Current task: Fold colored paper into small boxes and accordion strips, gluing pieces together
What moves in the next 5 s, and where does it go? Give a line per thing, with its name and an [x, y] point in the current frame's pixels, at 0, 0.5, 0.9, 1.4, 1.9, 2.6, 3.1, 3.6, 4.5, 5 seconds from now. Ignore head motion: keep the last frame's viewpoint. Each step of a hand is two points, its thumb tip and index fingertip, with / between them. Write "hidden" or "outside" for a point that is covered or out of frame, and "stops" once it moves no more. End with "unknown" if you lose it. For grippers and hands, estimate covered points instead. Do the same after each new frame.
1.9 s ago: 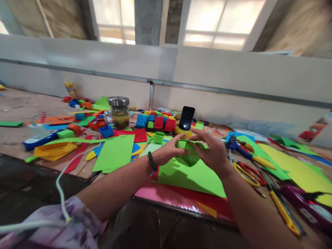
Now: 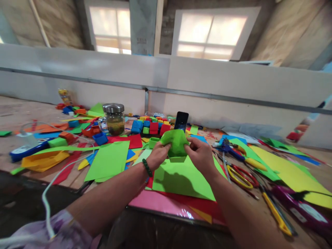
green folded paper box: [176, 145] [181, 151] [180, 155] [176, 147] [171, 149] [175, 155] stops
left hand: [174, 144]/[177, 147] [178, 148]/[179, 154] [177, 151]/[179, 155] [172, 145]/[174, 148] [175, 143]/[176, 146] [178, 152]/[179, 152] [176, 152]/[178, 151] [178, 157]/[181, 157] [181, 148]/[179, 156] [175, 153]/[174, 157]
right hand: [186, 145]/[183, 141] [186, 146]/[186, 141] [183, 144]/[186, 145] [185, 146]/[183, 144] [179, 155]/[177, 150] [185, 160]/[182, 151] [186, 158]/[177, 148] [181, 156]/[178, 158] [181, 153]/[182, 156] [179, 160]/[175, 154]

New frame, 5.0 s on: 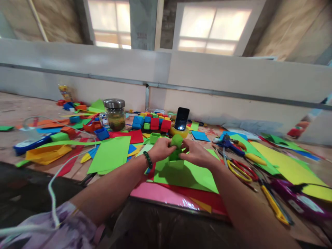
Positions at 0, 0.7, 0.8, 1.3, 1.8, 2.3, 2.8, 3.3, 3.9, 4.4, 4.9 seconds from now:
green folded paper box: [176, 150] [178, 157] [176, 157] [176, 142] [179, 147] [177, 159] [175, 155] [175, 158] [175, 155] [176, 161] [176, 162]
left hand: [176, 147]/[175, 152] [176, 158]/[179, 157] [174, 156]/[176, 157] [177, 141]/[180, 134] [177, 142]/[177, 141] [175, 156]/[179, 155] [174, 153]/[177, 152] [175, 158]/[174, 158] [173, 153]/[173, 156] stops
right hand: [180, 153]/[175, 148] [181, 157]/[183, 158] [179, 156]/[177, 156] [198, 126]/[185, 128] [190, 140]/[184, 133] [179, 156]/[180, 157] [177, 151]/[177, 151] [180, 156]/[176, 153] [177, 150]/[178, 148] [175, 153]/[178, 152] [176, 154]/[177, 154]

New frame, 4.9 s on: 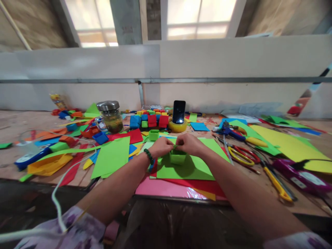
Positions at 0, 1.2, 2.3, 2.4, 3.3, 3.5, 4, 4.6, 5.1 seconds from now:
green folded paper box: [177, 156] [175, 146] [174, 140] [174, 140] [166, 135] [167, 135] [170, 135] stops
left hand: [172, 149]/[173, 152] [171, 126]/[186, 133] [167, 127]/[182, 132] [168, 126]/[182, 132] [160, 123]/[175, 127] [161, 123]/[177, 128] [166, 124]/[177, 126] [166, 124]/[177, 127] [170, 126]/[180, 128]
right hand: [176, 148]/[178, 148] [175, 140]/[170, 136] [181, 141]/[178, 126] [182, 141]/[177, 127] [177, 148]/[172, 142] [171, 152]/[168, 144] [173, 145]/[170, 138] [176, 144]/[175, 147] [172, 145]/[175, 148]

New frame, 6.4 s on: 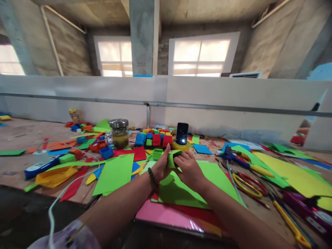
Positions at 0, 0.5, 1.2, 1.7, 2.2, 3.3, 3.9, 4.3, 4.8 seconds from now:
left hand: [170, 143]/[182, 152] [171, 143]/[181, 152] [173, 146]/[182, 152] [171, 146]/[180, 152] [171, 147]/[180, 152] [165, 145]/[172, 146] [169, 146]/[178, 150] stops
right hand: [174, 166]/[174, 167] [176, 164]/[175, 167] [174, 168]/[174, 171] [169, 171]/[173, 174] [169, 172]/[172, 173] [184, 163]/[176, 162] [169, 169]/[170, 161] [178, 164]/[174, 164] [173, 167]/[175, 172]

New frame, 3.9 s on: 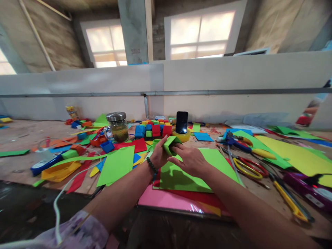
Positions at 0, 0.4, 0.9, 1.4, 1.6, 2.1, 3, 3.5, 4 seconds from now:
right hand: [168, 157]/[170, 150] [178, 153]/[174, 152] [173, 155]/[175, 160] [169, 157]/[170, 160] [168, 158]/[169, 160] [171, 158]/[173, 156] [176, 155]/[177, 157] [174, 157]/[174, 160] [177, 154]/[176, 157]

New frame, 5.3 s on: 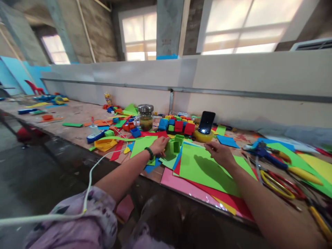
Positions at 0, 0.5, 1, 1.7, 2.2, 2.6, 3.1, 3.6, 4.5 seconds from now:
green folded paper box: [174, 147] [183, 153] [184, 153] [169, 142] stops
light green paper strip: [140, 146] [142, 146] [142, 145] [138, 135] [224, 156] [223, 157] [206, 176] [214, 179] [212, 179]
light green paper strip: [150, 144] [150, 144] [147, 147] [145, 151] [149, 147] stops
left hand: [171, 138]/[169, 143] [158, 168]/[153, 148] [140, 156]/[142, 148] [141, 157]/[147, 150] [159, 167]/[154, 149] [141, 159]/[148, 154] [198, 188]/[204, 176] [197, 182]/[199, 185] [192, 175]/[189, 179]
right hand: [206, 146]/[204, 147] [196, 152]/[195, 142] [188, 152]/[188, 145] [180, 154]/[177, 139] [233, 159]/[220, 153] [240, 162]/[231, 162] [212, 186]/[206, 181] [231, 191]/[223, 188] [232, 187]/[232, 191]

